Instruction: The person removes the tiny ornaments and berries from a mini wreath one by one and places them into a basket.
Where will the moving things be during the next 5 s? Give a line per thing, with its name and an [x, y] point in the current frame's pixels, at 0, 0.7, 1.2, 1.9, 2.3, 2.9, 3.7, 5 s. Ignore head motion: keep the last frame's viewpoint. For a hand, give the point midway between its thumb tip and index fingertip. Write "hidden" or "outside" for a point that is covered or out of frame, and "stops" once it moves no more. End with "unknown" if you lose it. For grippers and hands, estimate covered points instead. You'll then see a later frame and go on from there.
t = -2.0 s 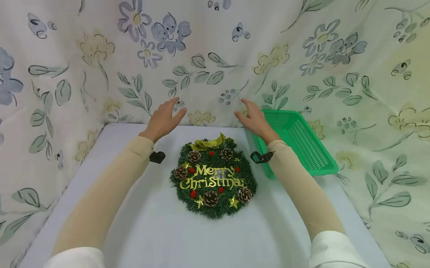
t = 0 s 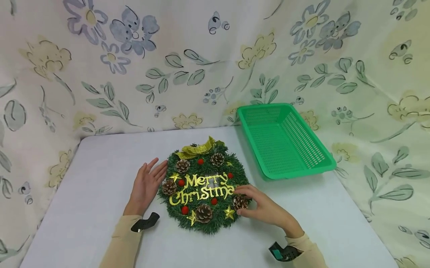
white-tipped brown pine cone: [241, 202] [241, 204] [241, 204] [241, 197] [238, 193] [235, 187] [232, 180] [235, 164]
right hand: [235, 203] [235, 207] [235, 205] [234, 198] [232, 195] [228, 190] [226, 182] [230, 165]

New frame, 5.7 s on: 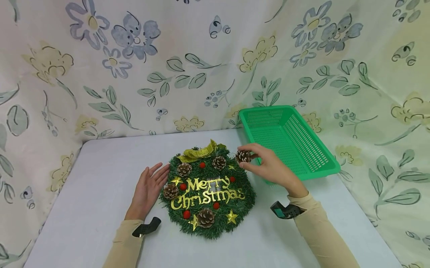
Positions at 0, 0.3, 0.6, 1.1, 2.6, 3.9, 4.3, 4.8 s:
white-tipped brown pine cone: [244, 156] [245, 154] [248, 151] [252, 147] [262, 138] [266, 131] [267, 130] [269, 129]
right hand: [238, 158] [240, 155] [242, 152] [248, 147] [259, 137] [264, 129] [264, 129] [266, 127]

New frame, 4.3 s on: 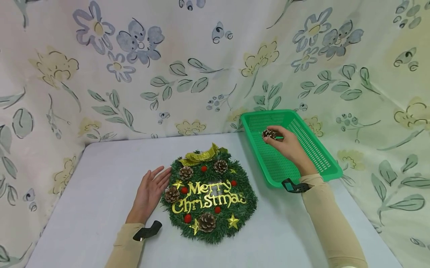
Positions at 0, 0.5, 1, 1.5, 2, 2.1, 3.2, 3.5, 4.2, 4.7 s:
white-tipped brown pine cone: [269, 134] [271, 132] [269, 133] [269, 137] [268, 140] [268, 140] [267, 144] [266, 146] [266, 154] [266, 158]
right hand: [266, 133] [268, 130] [266, 132] [265, 136] [265, 139] [265, 140] [264, 143] [263, 144] [261, 156] [262, 161]

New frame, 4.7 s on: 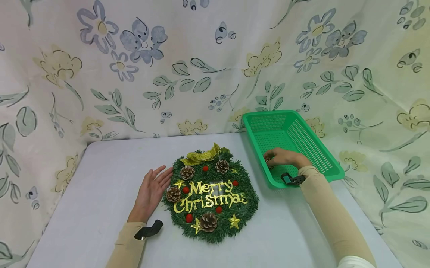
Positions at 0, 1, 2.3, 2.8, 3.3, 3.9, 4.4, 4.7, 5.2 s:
right hand: [264, 161] [268, 139] [263, 131] [252, 131] [244, 134] [236, 138] [229, 143] [224, 146] [219, 151]

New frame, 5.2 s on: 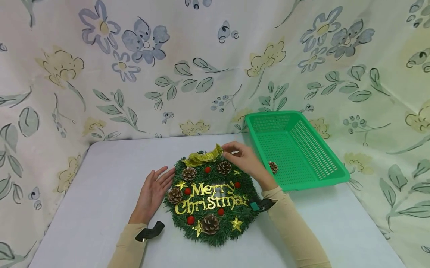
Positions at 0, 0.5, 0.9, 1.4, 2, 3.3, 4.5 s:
right hand: [221, 152] [222, 157] [222, 159] [222, 162] [223, 164] [223, 165] [227, 161]

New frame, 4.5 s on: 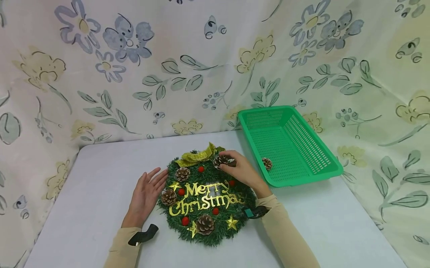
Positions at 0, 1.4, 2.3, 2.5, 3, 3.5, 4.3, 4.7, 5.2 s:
white-tipped brown pine cone: [220, 162] [224, 162] [228, 161] [230, 160] [234, 158] [238, 155] [244, 152] [247, 151] [251, 150]
right hand: [219, 160] [222, 160] [226, 160] [228, 159] [233, 157] [237, 154] [243, 151] [246, 150] [251, 149]

